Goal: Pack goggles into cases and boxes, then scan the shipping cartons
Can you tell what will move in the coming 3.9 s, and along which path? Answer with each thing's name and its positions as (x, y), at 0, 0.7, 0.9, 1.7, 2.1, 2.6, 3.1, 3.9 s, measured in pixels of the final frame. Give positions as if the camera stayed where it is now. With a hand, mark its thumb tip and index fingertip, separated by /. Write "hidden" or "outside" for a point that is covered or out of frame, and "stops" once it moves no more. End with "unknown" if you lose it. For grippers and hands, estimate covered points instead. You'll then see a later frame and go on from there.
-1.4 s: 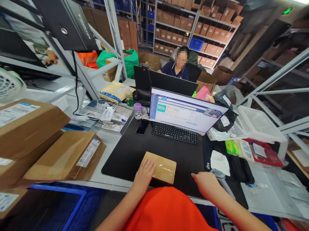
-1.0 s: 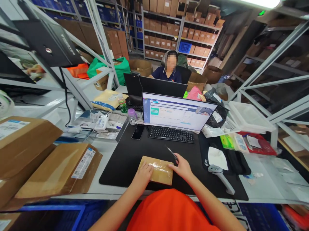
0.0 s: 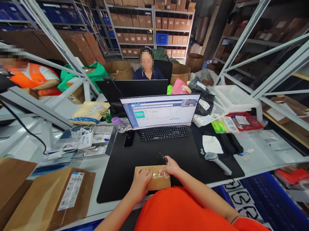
thin black utility knife: (163, 157) (161, 175) (160, 175) (164, 155) (165, 155) (166, 153) (170, 159) (176, 165)
left hand: (144, 189)/(151, 180) (145, 187)/(150, 180) (145, 187)/(150, 179) (148, 188)/(152, 177) (147, 186)/(151, 182) (149, 193)/(152, 185) (148, 193)/(150, 179) (154, 168)/(154, 160)
right hand: (159, 172)/(162, 159) (166, 176)/(166, 173) (166, 176)/(169, 176) (161, 167)/(162, 158) (160, 166)/(163, 158) (161, 165)/(164, 157) (173, 161)/(170, 162) (182, 165)/(180, 162)

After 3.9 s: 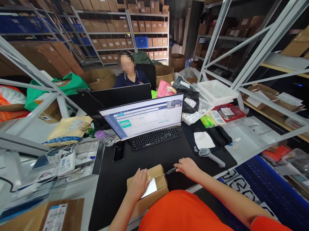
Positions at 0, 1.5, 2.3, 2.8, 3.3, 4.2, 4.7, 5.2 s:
small brown cardboard carton: (148, 189) (131, 186) hidden hidden (129, 192) (128, 195) (132, 193) (124, 196)
thin black utility knife: (171, 171) (157, 193) (178, 172) (183, 134) hidden hidden hidden hidden
silver box sleeve with goggles picture: (150, 187) (134, 181) hidden hidden (133, 187) (134, 188) (135, 185) (132, 184)
left hand: (149, 178)/(148, 170) (126, 188)/(106, 193) unknown
right hand: (177, 169)/(175, 166) (164, 198)/(165, 199) (176, 179)/(177, 183) (182, 138)/(184, 136) unknown

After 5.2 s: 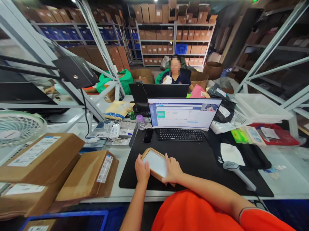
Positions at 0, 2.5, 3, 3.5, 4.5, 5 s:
small brown cardboard carton: (155, 166) (122, 173) (120, 190) (119, 181) stops
translucent plastic bag with label: hidden (164, 159) (179, 152) (186, 147) (182, 160) (175, 167)
silver box sleeve with goggles picture: (156, 164) hidden (163, 154) stops
left hand: (145, 162)/(139, 155) (119, 183)/(129, 176) (119, 196)/(131, 185) unknown
right hand: (163, 183)/(166, 155) (174, 163)/(164, 156) (187, 153)/(183, 149) (189, 149)/(186, 150) (201, 146)/(198, 145) (189, 150)/(185, 142)

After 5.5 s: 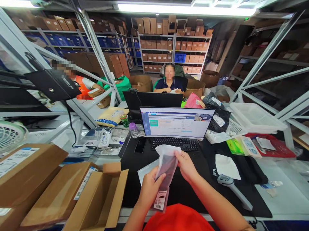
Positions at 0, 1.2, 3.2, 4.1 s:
translucent plastic bag with label: (164, 176) (138, 211) (153, 169) (153, 169)
silver box sleeve with goggles picture: (146, 172) (146, 172) (174, 184) (166, 185)
left hand: (165, 173)/(166, 166) (144, 207)/(143, 186) (166, 178)/(157, 168) (151, 184)/(152, 182)
right hand: (174, 150)/(168, 154) (159, 198)/(149, 207) (188, 193)/(180, 168) (183, 181)/(186, 183)

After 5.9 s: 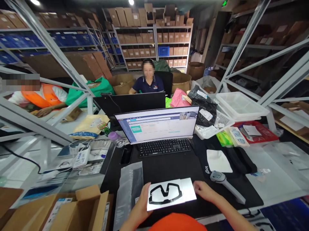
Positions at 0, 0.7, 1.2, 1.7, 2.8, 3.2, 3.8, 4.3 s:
silver box sleeve with goggles picture: (166, 194) (158, 195) (132, 190) (142, 176) (145, 168) (150, 172) (147, 171) (147, 171)
silver inner box tray: (188, 190) (185, 187) (182, 184) (178, 185) (173, 207) (178, 210) (173, 216) (175, 215)
blue and white printed cards: hidden hidden hidden hidden (182, 183) (180, 191) (178, 203) (175, 219)
right hand: (193, 192)/(189, 183) (194, 197)/(184, 177) (198, 194)/(188, 172) (197, 193)/(188, 174) (184, 207)/(183, 190) (185, 202)/(183, 190) (185, 228)/(186, 230) (188, 216)/(181, 210)

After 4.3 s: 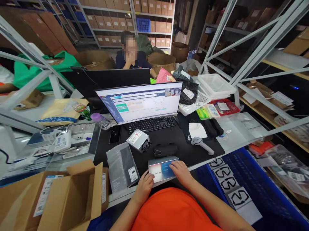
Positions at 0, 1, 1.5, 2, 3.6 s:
silver inner box tray: (164, 169) (161, 169) (161, 168) (165, 160) (171, 135)
black zippered goggles case: (166, 150) (166, 150) (164, 149) (176, 132) (170, 146)
blue and white printed cards: (163, 171) (155, 170) (160, 162) stops
left hand: (152, 180)/(154, 184) (149, 179)/(151, 184) (150, 178)/(150, 182) (155, 169)/(154, 173) (163, 160)/(155, 145)
right hand: (173, 169)/(168, 166) (173, 173)/(161, 170) (178, 154)/(171, 143) (180, 141)/(182, 131) unknown

